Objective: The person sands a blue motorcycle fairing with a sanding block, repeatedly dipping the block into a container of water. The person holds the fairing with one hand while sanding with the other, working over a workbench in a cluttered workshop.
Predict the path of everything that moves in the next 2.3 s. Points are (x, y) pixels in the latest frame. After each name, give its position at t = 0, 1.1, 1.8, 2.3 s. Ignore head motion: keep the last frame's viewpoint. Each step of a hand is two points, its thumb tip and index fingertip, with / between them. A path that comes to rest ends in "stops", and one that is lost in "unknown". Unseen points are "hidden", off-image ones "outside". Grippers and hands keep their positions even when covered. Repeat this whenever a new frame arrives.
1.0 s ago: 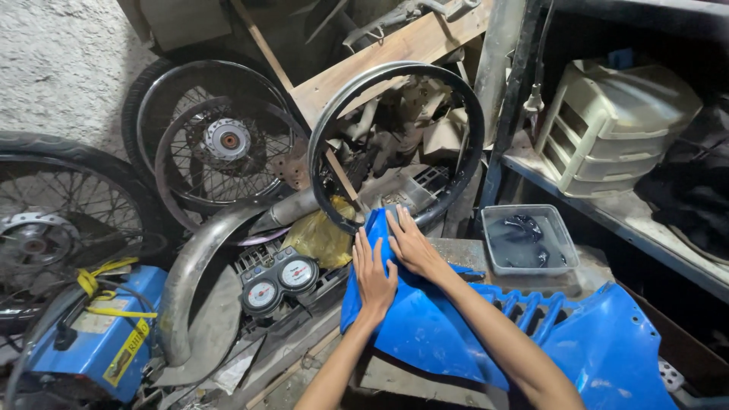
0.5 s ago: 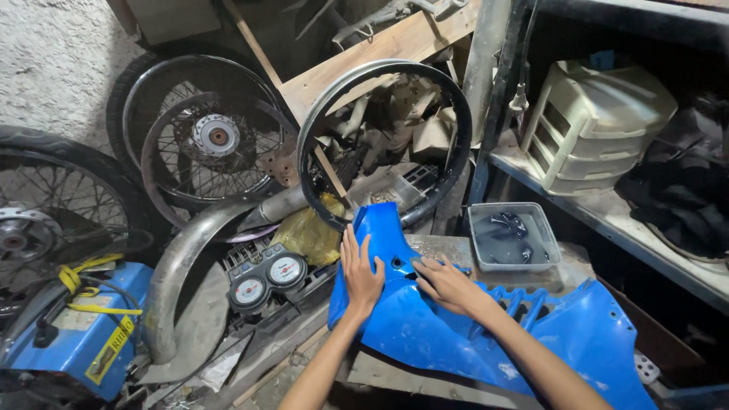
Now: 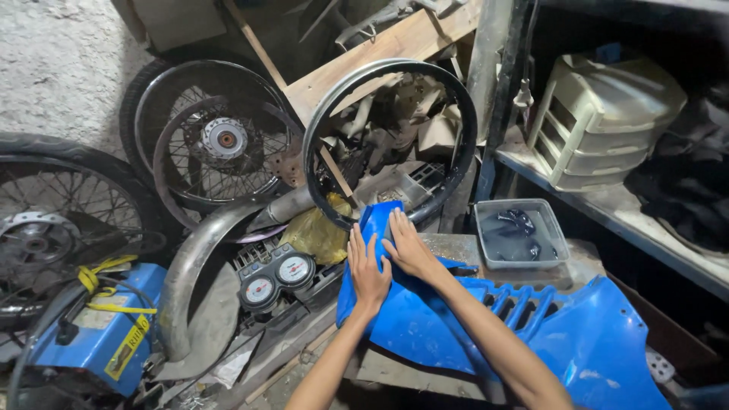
small sanding block: (401, 236) (411, 253) (435, 273) (459, 279)
right hand: (384, 240)/(391, 211) (387, 260)/(401, 230) (417, 278)/(420, 257) (444, 279)/(449, 280)

